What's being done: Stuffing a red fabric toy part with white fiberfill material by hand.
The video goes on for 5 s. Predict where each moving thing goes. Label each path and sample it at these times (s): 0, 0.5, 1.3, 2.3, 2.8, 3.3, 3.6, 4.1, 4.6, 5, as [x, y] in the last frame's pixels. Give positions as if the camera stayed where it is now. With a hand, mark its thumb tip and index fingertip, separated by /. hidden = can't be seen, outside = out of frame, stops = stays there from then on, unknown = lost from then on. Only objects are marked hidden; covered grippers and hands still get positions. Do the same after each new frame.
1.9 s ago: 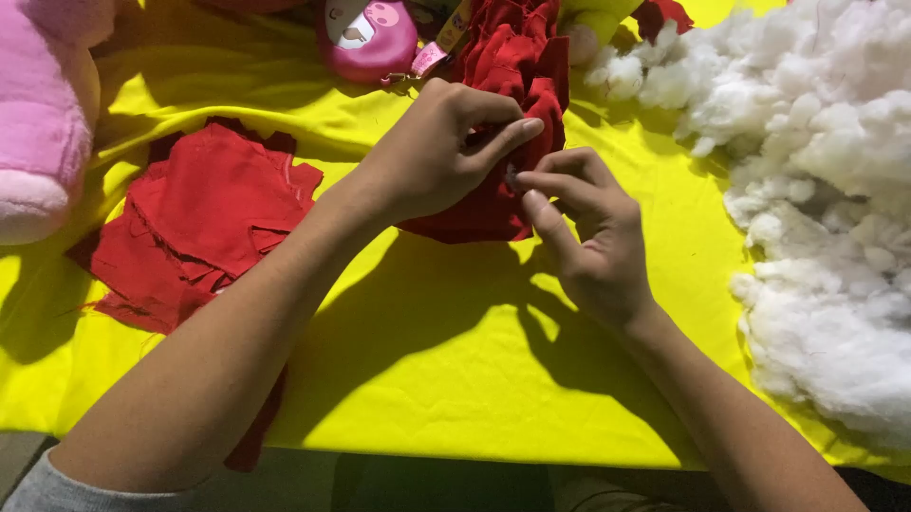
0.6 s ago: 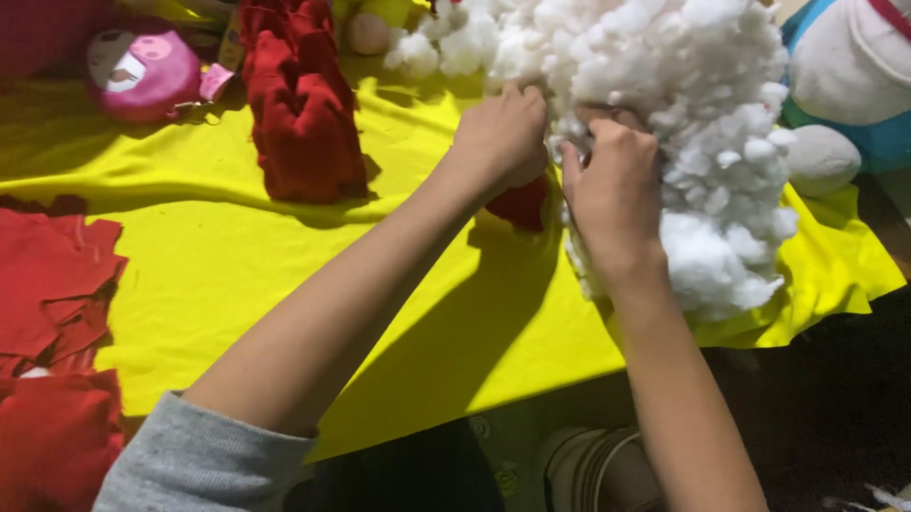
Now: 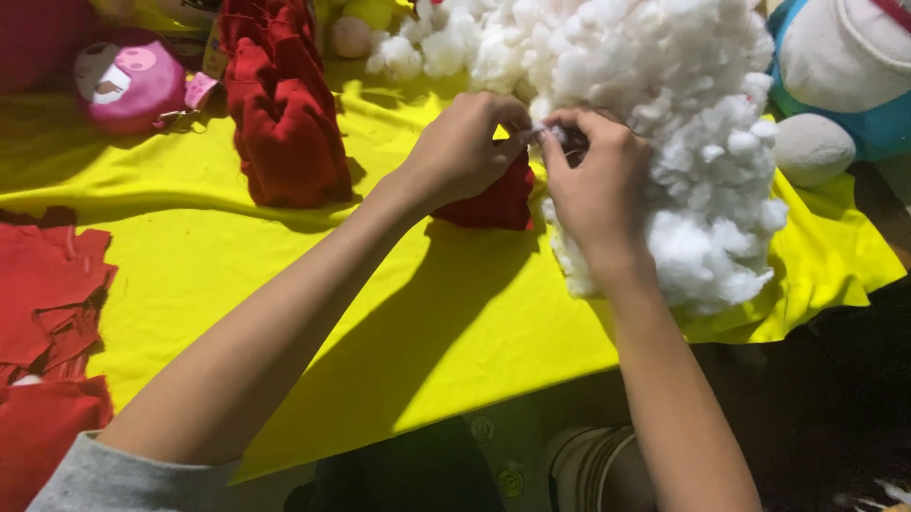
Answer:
red fabric toy part: [494, 201] [364, 250] [200, 265] [213, 263] [231, 253] [246, 250] [242, 231] [250, 232] [249, 235] [251, 225]
white fiberfill tuft: [541, 134] [435, 159] [277, 209] [296, 190] [278, 222] [320, 204] [320, 185] [296, 190] hidden hidden
left hand: [529, 136]/[529, 144] [428, 180]/[430, 186] [257, 203]/[268, 205] [256, 204]/[265, 218] [264, 179]/[290, 176] [269, 170]/[290, 177] [250, 142]/[260, 160] [250, 138]/[259, 155] [256, 141]/[267, 155] [250, 129]/[252, 149]
right hand: [541, 135]/[544, 125] [438, 170]/[429, 129] [309, 214]/[287, 189] [305, 175]/[308, 163] [278, 219]/[271, 208] [290, 214]/[314, 194] [284, 176]/[267, 152] [294, 204]/[287, 173] [265, 231]/[274, 232] [276, 220]/[284, 216]

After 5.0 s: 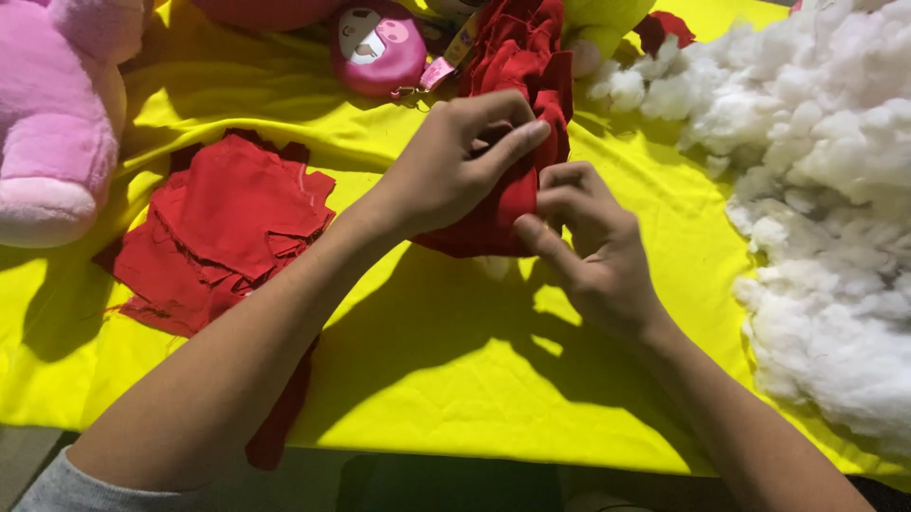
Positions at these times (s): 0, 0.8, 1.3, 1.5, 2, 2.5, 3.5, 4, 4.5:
red fabric toy part: [498, 216] [501, 173] [506, 183] [506, 187] [509, 186] [511, 180] [489, 223] [490, 208] [488, 223]
white fiberfill tuft: hidden [570, 175] [563, 198] [553, 193] [555, 179] [581, 182] [566, 192] [548, 203] [536, 212]
left hand: [546, 130]/[530, 147] [530, 234]/[524, 161] [540, 250]/[511, 200] [538, 249]/[521, 194] [540, 234]/[521, 191] [559, 221]/[557, 183] [543, 157]/[494, 185] [542, 140]/[521, 162] [548, 155]/[517, 180]
right hand: [525, 220]/[527, 216] [580, 177]/[593, 177] [549, 199]/[546, 190] [547, 200]/[541, 201] [546, 198]/[537, 195] [560, 195]/[565, 187] [531, 205]/[542, 193] [543, 218]/[525, 194] [548, 235]/[524, 230]

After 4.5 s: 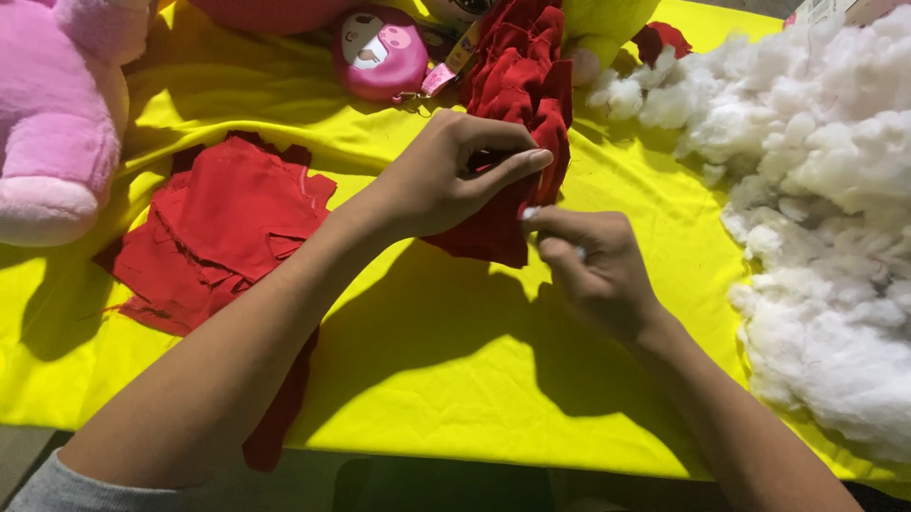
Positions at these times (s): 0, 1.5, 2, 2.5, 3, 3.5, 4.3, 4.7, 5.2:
red fabric toy part: [490, 228] [498, 221] [501, 220] [501, 228] [509, 207] [535, 163] [537, 161] [540, 164] [537, 154]
white fiberfill tuft: [537, 218] [526, 214] [533, 197] hidden hidden hidden hidden hidden hidden
left hand: [550, 161]/[518, 186] [544, 156]/[543, 177] [547, 139]/[551, 162] [555, 156]/[553, 181] [554, 128]/[532, 158] [575, 142]/[560, 123] [569, 163]/[566, 143] [570, 159]/[559, 141] [565, 175]/[562, 141]
right hand: [548, 240]/[524, 235] [528, 219]/[528, 220] [546, 202]/[530, 204] [513, 221]/[529, 239] [529, 216]/[537, 222] [560, 197]/[562, 187] [549, 197]/[555, 191] [543, 201]/[564, 183] [548, 198]/[571, 187]

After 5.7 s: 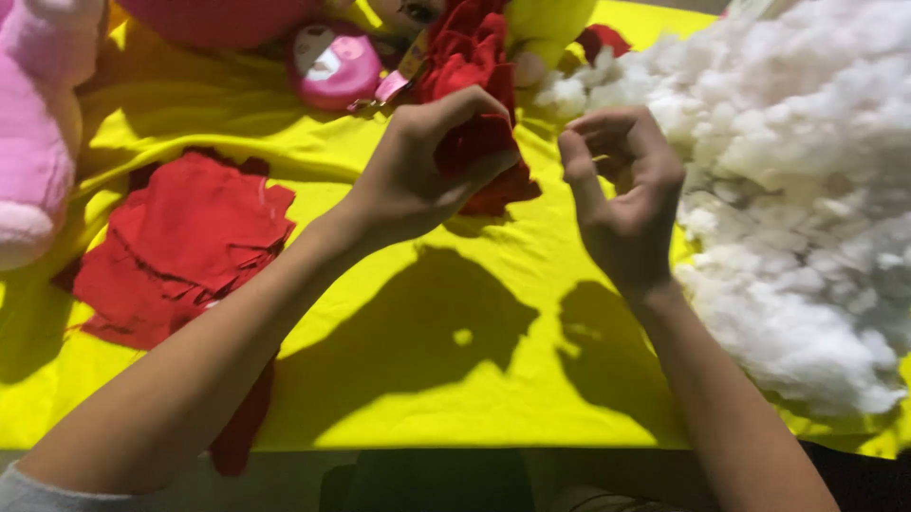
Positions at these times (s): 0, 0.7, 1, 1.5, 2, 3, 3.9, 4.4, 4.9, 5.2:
red fabric toy part: [487, 164] [617, 220] [611, 220] [613, 221] [587, 238] [455, 207] [465, 219] [454, 230] [464, 206] [472, 207]
white fiberfill tuft: hidden hidden hidden hidden [639, 163] [483, 202] [487, 199] hidden hidden hidden
left hand: [517, 162]/[504, 133] [658, 179]/[651, 139] [648, 177]/[636, 156] [649, 177]/[632, 172] [641, 187]/[627, 189] [477, 160]/[481, 157] [487, 161]/[493, 175] [487, 168]/[490, 193] [484, 143]/[495, 156] [496, 147]/[506, 159]
right hand: [567, 134]/[573, 136] [665, 170]/[658, 135] [655, 176]/[650, 151] [655, 176]/[652, 159] [645, 171]/[637, 136] [482, 211]/[482, 187] [492, 199]/[493, 188] [462, 233]/[473, 245] [470, 218]/[493, 182] [453, 233]/[465, 220]

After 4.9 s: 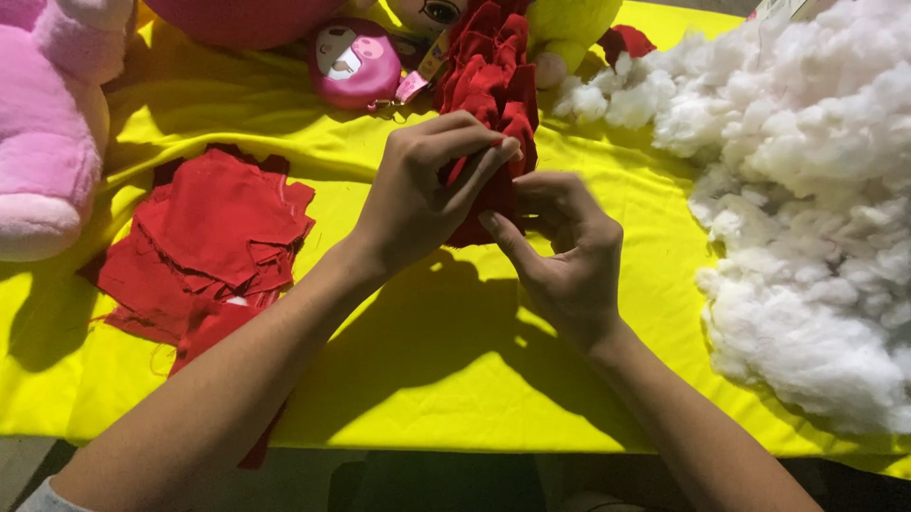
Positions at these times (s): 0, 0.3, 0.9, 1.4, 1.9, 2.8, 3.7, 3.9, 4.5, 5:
red fabric toy part: [481, 206] [489, 208] [482, 175] [527, 231] [654, 254] [681, 247] [677, 247] stops
left hand: [504, 143]/[514, 156] [515, 146]/[525, 160] [521, 179]/[509, 158] [555, 220]/[543, 213] [699, 217]/[703, 214] [741, 217]/[737, 200] [726, 219]/[724, 199] [726, 220]/[724, 199] [723, 228]/[734, 207] [733, 214]/[698, 224]
right hand: [487, 219]/[511, 183] [469, 234]/[482, 221] [498, 210]/[506, 188] [621, 188]/[627, 174] [737, 241]/[724, 209] [750, 198]/[758, 190] [755, 216]/[742, 213] [763, 214]/[752, 215] [750, 213]/[738, 218] [760, 205]/[754, 218]

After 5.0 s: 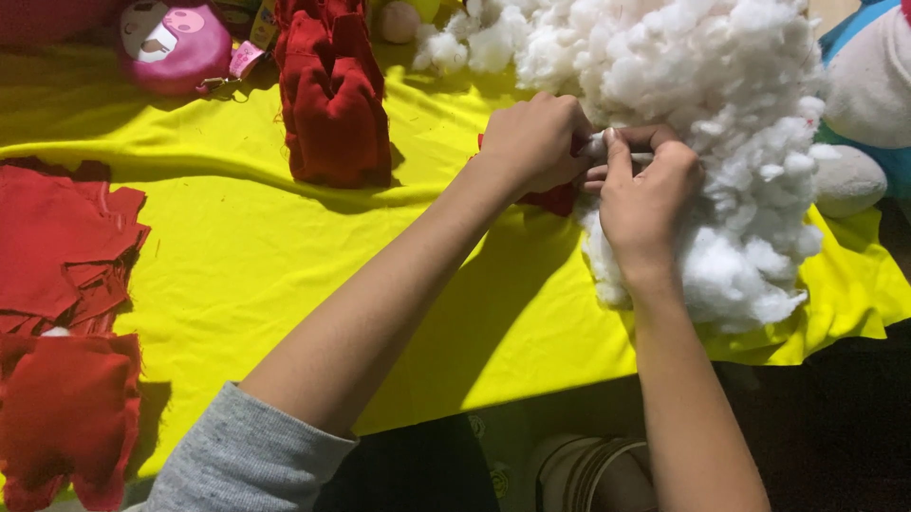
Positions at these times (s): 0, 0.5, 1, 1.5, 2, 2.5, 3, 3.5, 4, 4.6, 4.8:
white fiberfill tuft: [595, 145] [600, 141] [600, 136] [590, 135] [583, 138] [591, 141] [588, 148] [592, 150] [595, 136] [610, 126] [609, 129]
left hand: [594, 145]/[564, 161] [585, 156]/[567, 164] [589, 159]/[589, 95] [582, 162]/[565, 152] [588, 164]/[574, 144] [597, 159]/[581, 111] [575, 140]/[604, 98] [590, 147]/[611, 114] [580, 142]/[582, 148] [587, 148]/[601, 137] [589, 145]/[575, 159]
right hand: [608, 131]/[607, 146] [620, 121]/[612, 133] [622, 143]/[615, 114] [613, 131]/[592, 127] [603, 134]/[585, 143] [621, 138]/[596, 127] [596, 128]/[613, 113] [605, 120]/[602, 131] [614, 124]/[598, 138] [594, 130]/[617, 130] [601, 128]/[608, 135]

